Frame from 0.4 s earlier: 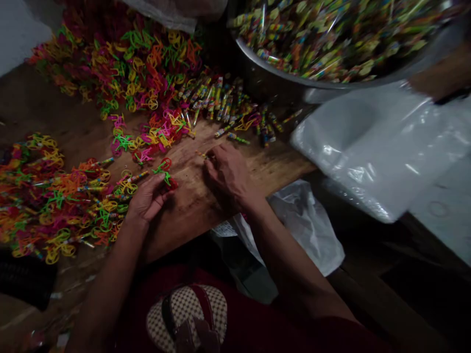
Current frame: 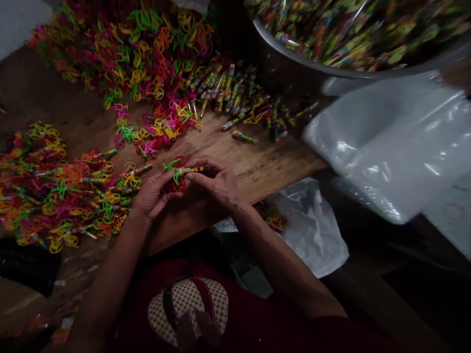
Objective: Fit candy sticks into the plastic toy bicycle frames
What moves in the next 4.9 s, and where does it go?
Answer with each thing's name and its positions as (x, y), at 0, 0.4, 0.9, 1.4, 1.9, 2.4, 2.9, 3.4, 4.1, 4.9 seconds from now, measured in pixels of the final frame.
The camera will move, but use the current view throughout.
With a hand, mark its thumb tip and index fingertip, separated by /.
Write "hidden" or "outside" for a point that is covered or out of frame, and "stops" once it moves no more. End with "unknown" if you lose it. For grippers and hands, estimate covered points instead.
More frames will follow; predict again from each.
green toy bicycle with red wheels: (176, 173) (179, 174) (182, 175) (184, 174) (183, 180) (145, 185) hidden hidden hidden hidden
yellow wrapped candy stick: (191, 170) (195, 172) (197, 174) (199, 173) (198, 178) (163, 186) hidden hidden hidden hidden
green wrapped candy stick: (244, 137) (244, 137) (244, 137) (244, 137) (244, 137) (244, 137) (236, 140) (222, 141) (193, 173) (201, 181)
pink toy bicycle with red wheels: (148, 148) (148, 148) (148, 148) (148, 148) (148, 148) (148, 148) (148, 148) (144, 143) (180, 171) (189, 180)
left hand: (176, 171)/(177, 172) (179, 172)/(181, 173) (180, 172)/(183, 175) (182, 172)/(186, 174) (185, 177)/(184, 179) (150, 176)/(146, 179) (116, 151)/(116, 154) (148, 145)/(148, 149) (187, 175)/(184, 172) (191, 184)/(192, 183)
right hand: (185, 174)/(188, 167) (190, 177)/(192, 170) (198, 177)/(194, 171) (200, 175)/(196, 170) (191, 181)/(190, 178) (178, 195)/(175, 176) (233, 147)/(232, 139) (219, 147)/(216, 143) (195, 174)/(191, 171) (204, 184)/(196, 183)

